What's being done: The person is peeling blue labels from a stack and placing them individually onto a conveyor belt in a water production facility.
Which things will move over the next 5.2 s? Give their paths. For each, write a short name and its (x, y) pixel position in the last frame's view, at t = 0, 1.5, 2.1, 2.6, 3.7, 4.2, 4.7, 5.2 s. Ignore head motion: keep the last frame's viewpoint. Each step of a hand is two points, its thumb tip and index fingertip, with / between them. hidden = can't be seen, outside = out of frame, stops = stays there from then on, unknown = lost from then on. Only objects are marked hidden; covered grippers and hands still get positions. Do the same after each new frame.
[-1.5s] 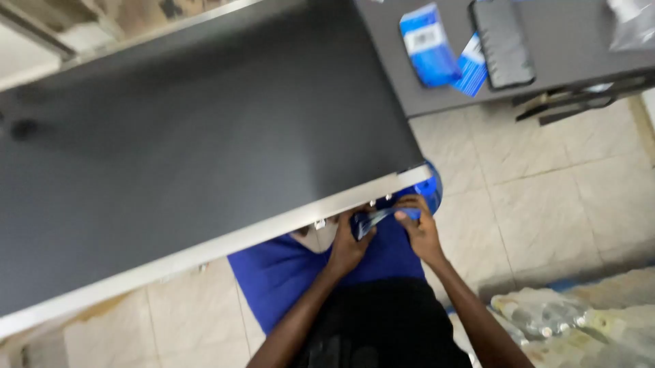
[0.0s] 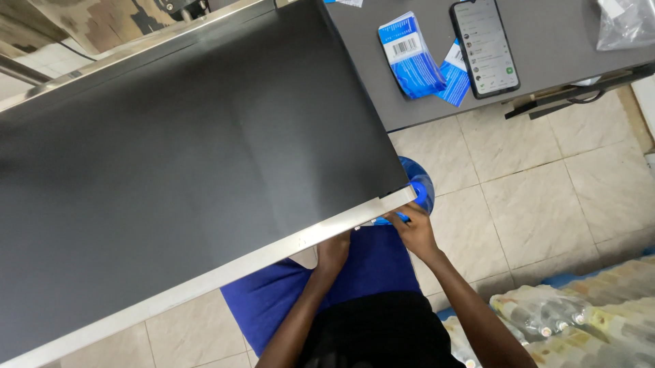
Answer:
stack of blue labels: (385, 221) (372, 227) (377, 229) (378, 231) (385, 226) (396, 229) (386, 233) (367, 229)
left hand: (355, 218)/(356, 223) (363, 251)/(368, 243) (356, 250)/(362, 245) (356, 249)/(361, 242) (367, 227)/(369, 212) (341, 230)/(342, 216) (359, 221)/(359, 208) (349, 241)/(350, 213)
right hand: (385, 213)/(386, 215) (384, 245)/(376, 246) (384, 253)/(369, 244) (386, 248)/(372, 242) (383, 227)/(382, 224) (392, 217)/(389, 200) (398, 225)/(393, 205) (386, 240)/(387, 234)

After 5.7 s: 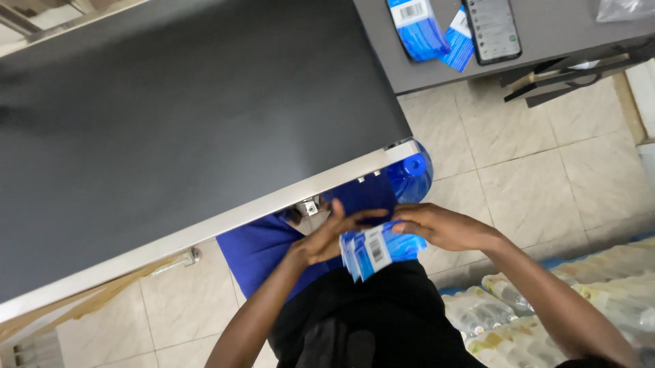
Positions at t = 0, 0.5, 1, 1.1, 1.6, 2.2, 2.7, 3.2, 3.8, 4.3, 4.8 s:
stack of blue labels: (379, 248) (374, 265) (384, 264) (380, 263) (359, 251) (369, 254) (352, 260) (343, 261) (341, 260) (346, 264) (341, 272)
blue barcode label: hidden hidden hidden hidden hidden (370, 248) (352, 77) outside (99, 41) (99, 41) hidden
left hand: (335, 201)/(385, 214) (382, 261)/(400, 261) (389, 273)/(415, 270) (383, 266)/(411, 263) (341, 228)/(390, 231) (354, 231)/(395, 263) (337, 239)/(385, 234) (328, 240)/(372, 233) (321, 233)/(368, 252) (330, 236)/(372, 258) (328, 244)/(372, 270)
right hand: (399, 229)/(387, 230) (371, 239)/(360, 227) (394, 248)/(377, 232) (444, 205)/(424, 216) (493, 65)/(506, 35) (392, 220)/(385, 206) (386, 44)/(394, 28) outside (349, 237)/(330, 221) (354, 227)/(352, 218) (362, 224)/(353, 217)

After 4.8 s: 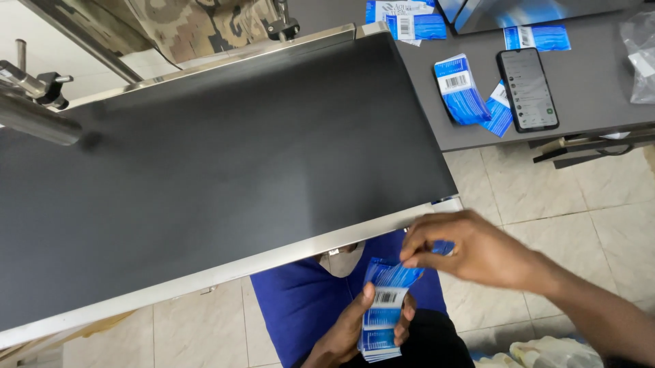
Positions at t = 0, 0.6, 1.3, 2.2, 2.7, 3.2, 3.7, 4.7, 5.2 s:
stack of blue labels: (382, 315) (377, 315) (376, 303) (373, 310) (371, 300) (377, 310) (371, 310) (373, 304) (372, 316)
blue barcode label: (388, 292) (364, 57) (235, 83) (235, 83) hidden hidden hidden hidden hidden
blue barcode label: hidden hidden hidden (357, 59) (287, 71) (287, 71) (287, 71) hidden hidden
blue barcode label: hidden hidden hidden hidden hidden (380, 293) (361, 81) (170, 106) (170, 106)
left hand: (371, 285)/(411, 316) (363, 291)/(406, 286) (353, 274)/(404, 309) (353, 282)/(405, 273) (349, 271)/(403, 263) (357, 280)/(403, 295) (350, 283)/(402, 273) (350, 277)/(395, 290) (351, 282)/(403, 270)
right hand: (408, 269)/(400, 261) (391, 35)/(390, 24) (396, 267)/(379, 242) (385, 36)/(389, 25) (375, 147)/(380, 142) (386, 265)/(384, 263) (379, 56)/(381, 35) (380, 262)/(365, 253) (379, 112)/(377, 106)

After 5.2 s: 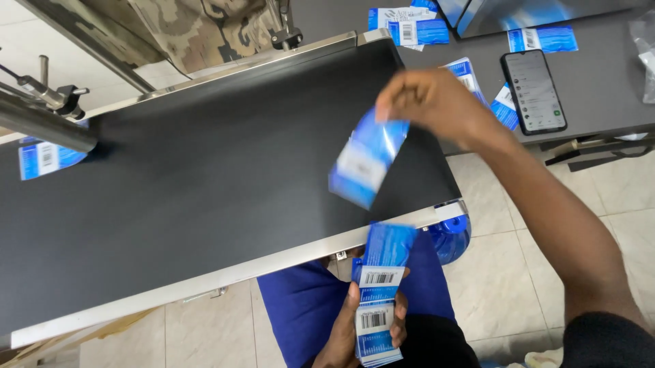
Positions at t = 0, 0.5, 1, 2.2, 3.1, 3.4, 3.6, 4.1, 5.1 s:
stack of blue labels: (376, 319) (374, 316) (379, 313) (373, 310) (373, 315) (372, 313) (368, 311) (370, 310) (361, 308)
blue barcode label: (368, 158) (341, 66) (214, 100) hidden hidden hidden hidden hidden hidden
blue barcode label: (386, 263) (380, 273) (388, 267) (229, 96) (229, 96) hidden hidden hidden hidden
blue barcode label: hidden hidden hidden hidden (383, 260) (365, 83) (360, 60) (254, 92) (254, 92)
left hand: (355, 284)/(407, 273) (355, 281)/(404, 273) (361, 277)/(406, 286) (352, 278)/(392, 276) (353, 285)/(403, 272) (351, 285)/(397, 305) (345, 284)/(395, 280) (347, 282)/(397, 285) (336, 279)/(388, 264)
right hand: (380, 115)/(378, 109) (380, 32)/(380, 27) (400, 253)/(382, 240) (377, 272)/(363, 252) (390, 222)/(383, 221) (391, 55)/(394, 49) (390, 41)/(386, 26) (380, 200)/(367, 187) (383, 49)/(381, 24)

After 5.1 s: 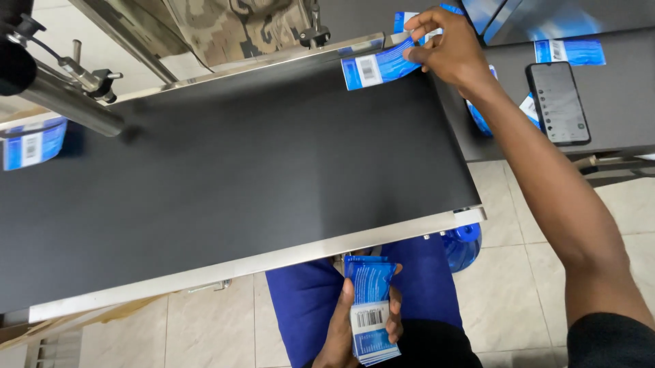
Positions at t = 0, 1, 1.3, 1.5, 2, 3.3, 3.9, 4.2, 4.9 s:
blue barcode label: (379, 66) (177, 109) (177, 109) (177, 109) hidden hidden hidden hidden hidden
blue barcode label: hidden hidden (376, 296) (390, 253) (378, 62) (102, 134) hidden hidden hidden
blue barcode label: hidden hidden hidden hidden hidden (381, 126) (348, 69) stops
left hand: (347, 280)/(399, 268) (356, 278)/(398, 287) (354, 282)/(400, 284) (354, 281)/(404, 273) (348, 279)/(400, 268) (352, 282)/(406, 271) (347, 279)/(399, 267) stops
right hand: (406, 54)/(407, 29) (383, 273)/(366, 259) (389, 267)/(383, 264) (403, 215)/(399, 213) (406, 45)/(404, 31) (408, 99)/(407, 91) (402, 46)/(404, 38) (377, 250)/(367, 224) (398, 151)/(394, 145)

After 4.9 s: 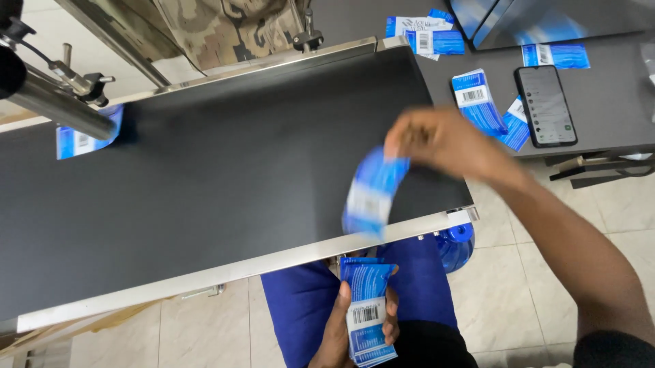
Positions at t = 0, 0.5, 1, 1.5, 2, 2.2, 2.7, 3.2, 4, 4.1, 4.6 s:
blue barcode label: (374, 192) (373, 64) (272, 88) (272, 88) (272, 88) hidden hidden hidden hidden hidden hidden
blue barcode label: hidden hidden hidden (381, 273) (377, 74) (371, 65) (254, 94) (254, 94) hidden hidden hidden
blue barcode label: hidden hidden hidden hidden hidden hidden hidden (370, 165) (286, 92) stops
left hand: (345, 283)/(395, 271) (344, 282)/(396, 269) (346, 281)/(396, 272) (347, 286)/(394, 274) (340, 284)/(391, 270) (339, 282)/(390, 270) (349, 276)/(393, 285) (345, 285)/(397, 270) (338, 280)/(391, 264) (343, 280)/(396, 300) (346, 287)/(399, 303)
right hand: (392, 154)/(388, 149) (403, 49)/(399, 36) (368, 262)/(360, 237) (384, 242)/(372, 241) (403, 43)/(398, 36) (402, 38)/(396, 33) (374, 261)/(358, 243) (392, 127)/(389, 121) (374, 205)/(371, 204) (371, 266)/(361, 246) (377, 289)/(363, 270)

